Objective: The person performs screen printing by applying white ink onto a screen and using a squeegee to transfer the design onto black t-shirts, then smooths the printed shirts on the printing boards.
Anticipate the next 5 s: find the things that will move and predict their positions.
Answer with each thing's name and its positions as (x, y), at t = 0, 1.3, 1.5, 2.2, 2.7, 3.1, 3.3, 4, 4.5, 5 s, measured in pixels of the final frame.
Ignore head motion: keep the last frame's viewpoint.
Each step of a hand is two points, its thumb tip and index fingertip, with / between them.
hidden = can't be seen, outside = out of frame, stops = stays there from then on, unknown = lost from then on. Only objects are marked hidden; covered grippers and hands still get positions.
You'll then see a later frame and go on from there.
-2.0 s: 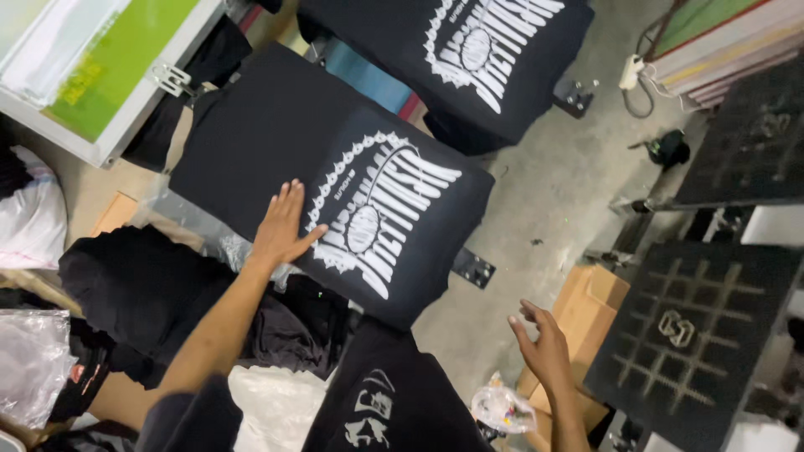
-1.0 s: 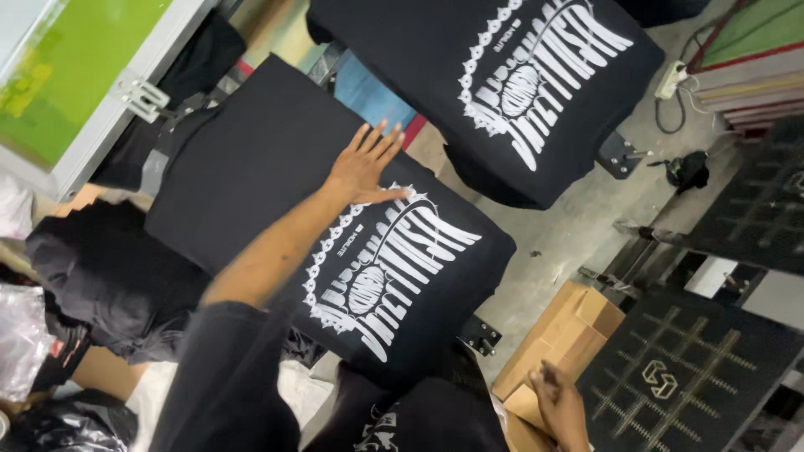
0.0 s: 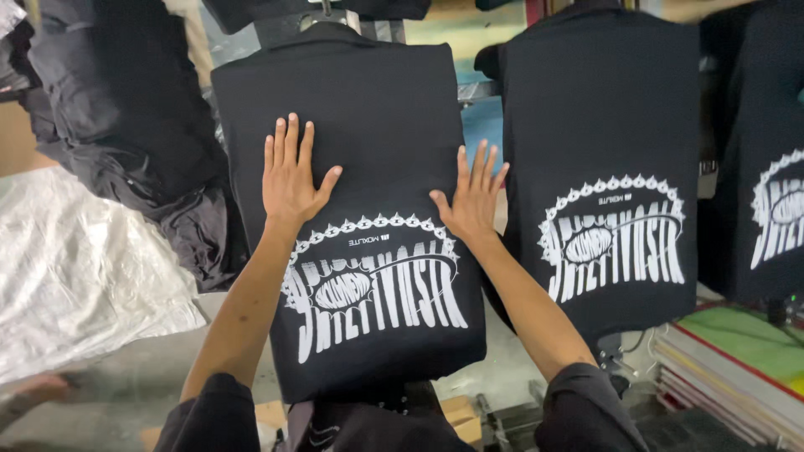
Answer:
black t-shirt with white print: (354, 207) (356, 213) (349, 215) (342, 219) (334, 218) (333, 219) (330, 225) (353, 211) (353, 214) (346, 222)
left hand: (344, 175)/(310, 131) (305, 158)/(291, 124) (248, 154)/(256, 125) (153, 279)/(187, 244) (148, 304)/(184, 269) (154, 298)/(191, 268) (149, 301)/(189, 269) (200, 281)/(214, 267) (281, 383)/(243, 370) (256, 416)/(213, 415)
right hand: (431, 197)/(464, 153) (324, 192)/(328, 131) (301, 196)/(306, 136) (258, 209)/(258, 142) (212, 262)/(199, 188) (204, 292)/(184, 218) (210, 248)/(203, 172) (495, 225)/(534, 196) (422, 411)/(427, 370) (384, 429)/(345, 380)

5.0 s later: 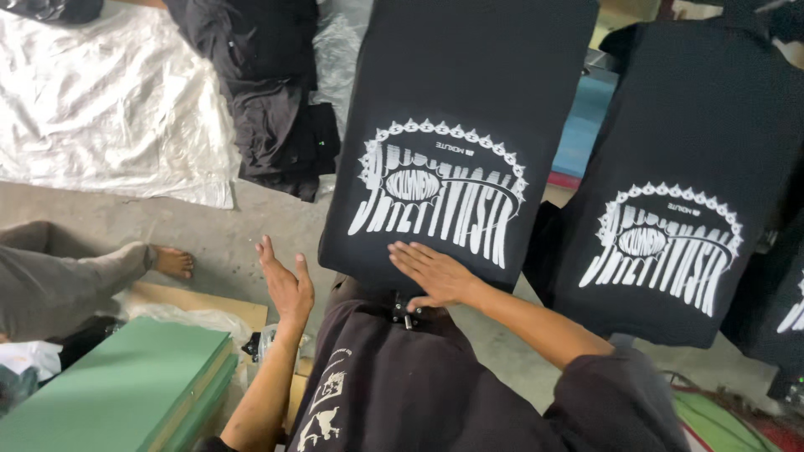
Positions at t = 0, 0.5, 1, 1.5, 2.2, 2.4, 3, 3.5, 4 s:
left hand: (301, 263)/(267, 244) (340, 246)/(309, 220) (343, 228)/(309, 205) (344, 227)/(311, 203) (339, 225)/(306, 204) (338, 225)/(305, 204) (334, 227)/(302, 208) (373, 276)/(332, 238) (379, 278)/(336, 238)
right hand: (408, 320)/(391, 264) (439, 333)/(453, 282) (438, 310)/(493, 288) (446, 297)/(504, 285) (456, 305)/(511, 277) (467, 298)/(515, 253) (478, 320)/(508, 260) (454, 348)/(466, 292) (401, 324)/(394, 259)

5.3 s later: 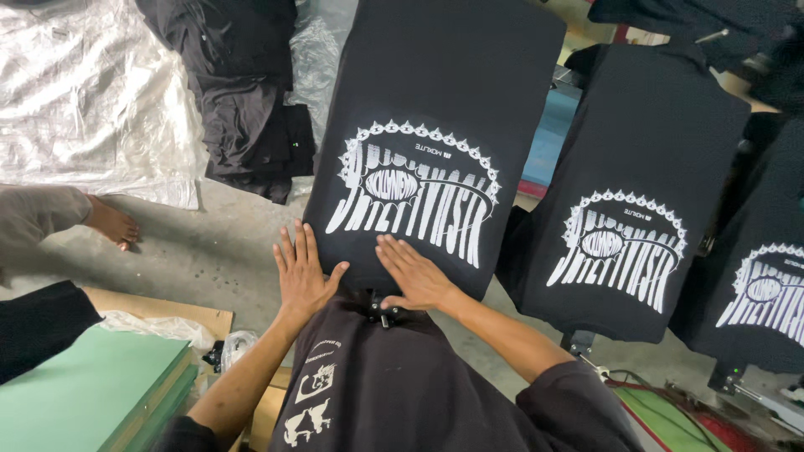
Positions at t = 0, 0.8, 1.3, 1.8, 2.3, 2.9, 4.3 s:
left hand: (352, 273)/(310, 233) (348, 271)/(307, 232) (346, 270)/(304, 232) (349, 287)/(313, 245) (300, 274)/(264, 239) (343, 147)/(308, 110) (389, 71)/(382, 34)
right hand: (380, 318)/(377, 256) (440, 335)/(465, 291) (407, 318)/(429, 268) (360, 314)/(358, 258) (301, 303)/(296, 252) (455, 240)/(493, 213) (384, 101)/(423, 40)

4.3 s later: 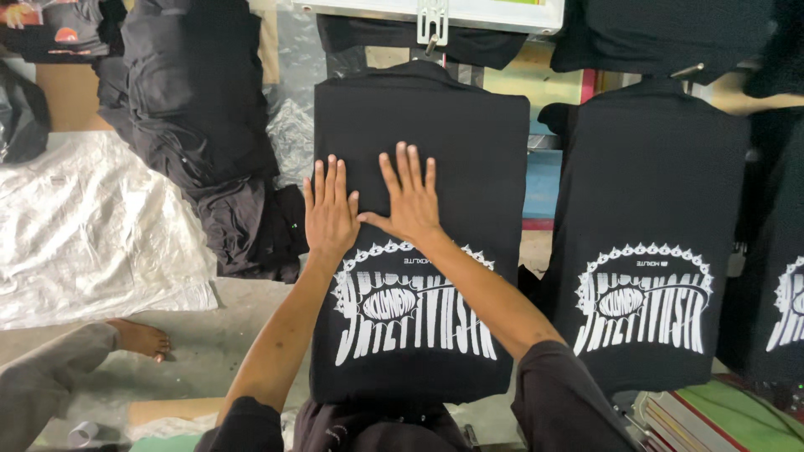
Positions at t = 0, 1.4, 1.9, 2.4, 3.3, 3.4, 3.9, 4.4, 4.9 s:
left hand: (358, 200)/(342, 168) (359, 199)/(343, 168) (362, 199)/(345, 167) (362, 198)/(344, 169) (359, 202)/(340, 169) (358, 203)/(337, 168) (378, 208)/(340, 166) (238, 256)/(237, 228) (230, 348)/(239, 322)
right hand: (359, 228)/(384, 162) (412, 212)/(448, 159) (437, 213)/(481, 165) (464, 211)/(512, 174) (407, 186)/(447, 142) (362, 186)/(397, 138) (473, 115)/(523, 100) (291, 252)/(300, 183) (287, 261)/(282, 190)

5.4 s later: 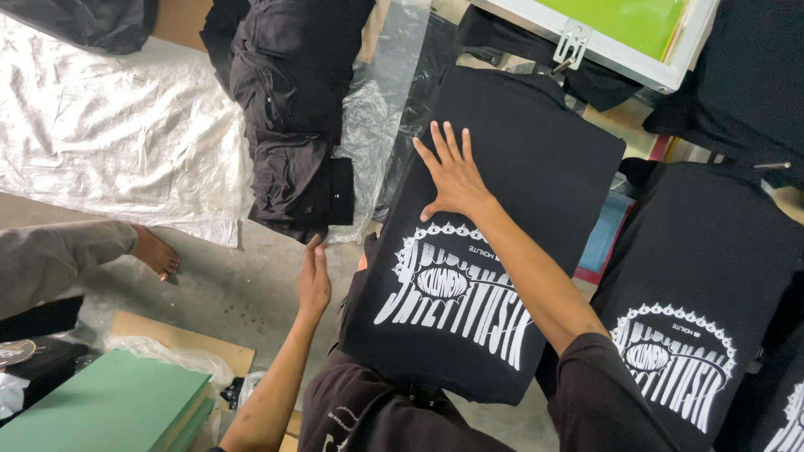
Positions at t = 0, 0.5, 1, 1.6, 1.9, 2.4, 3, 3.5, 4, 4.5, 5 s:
left hand: (319, 256)/(320, 242) (312, 262)/(305, 248) (301, 266)/(294, 256) (297, 274)/(288, 266) (294, 281)/(284, 272) (300, 284)/(289, 274) (316, 278)/(306, 264) (358, 308)/(340, 281) (353, 311)/(334, 287) (360, 311)/(337, 288) (380, 326)/(342, 291)
right hand: (425, 229)/(414, 146) (406, 241)/(387, 160) (401, 240)/(388, 158) (391, 273)/(369, 194) (381, 308)/(356, 233) (381, 311)/(369, 234) (352, 341)/(357, 262) (386, 390)/(400, 342) (380, 382)/(384, 338) (379, 379)/(387, 335) (389, 383)/(401, 339)

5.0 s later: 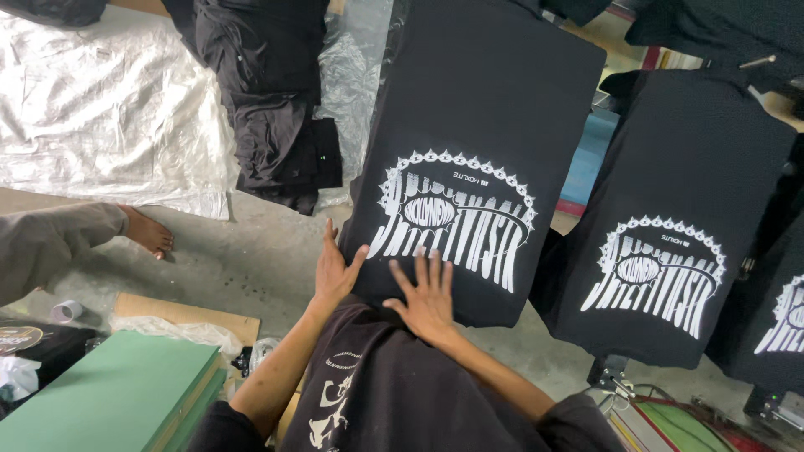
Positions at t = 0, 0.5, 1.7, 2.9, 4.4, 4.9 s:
left hand: (369, 254)/(329, 225) (358, 252)/(325, 226) (383, 279)/(320, 252) (339, 266)/(311, 245) (329, 264)/(304, 245) (335, 262)/(311, 245)
right hand: (384, 312)/(393, 268) (395, 310)/(397, 273) (441, 321)/(444, 304) (382, 314)/(408, 273) (393, 286)/(435, 242) (395, 328)/(432, 283)

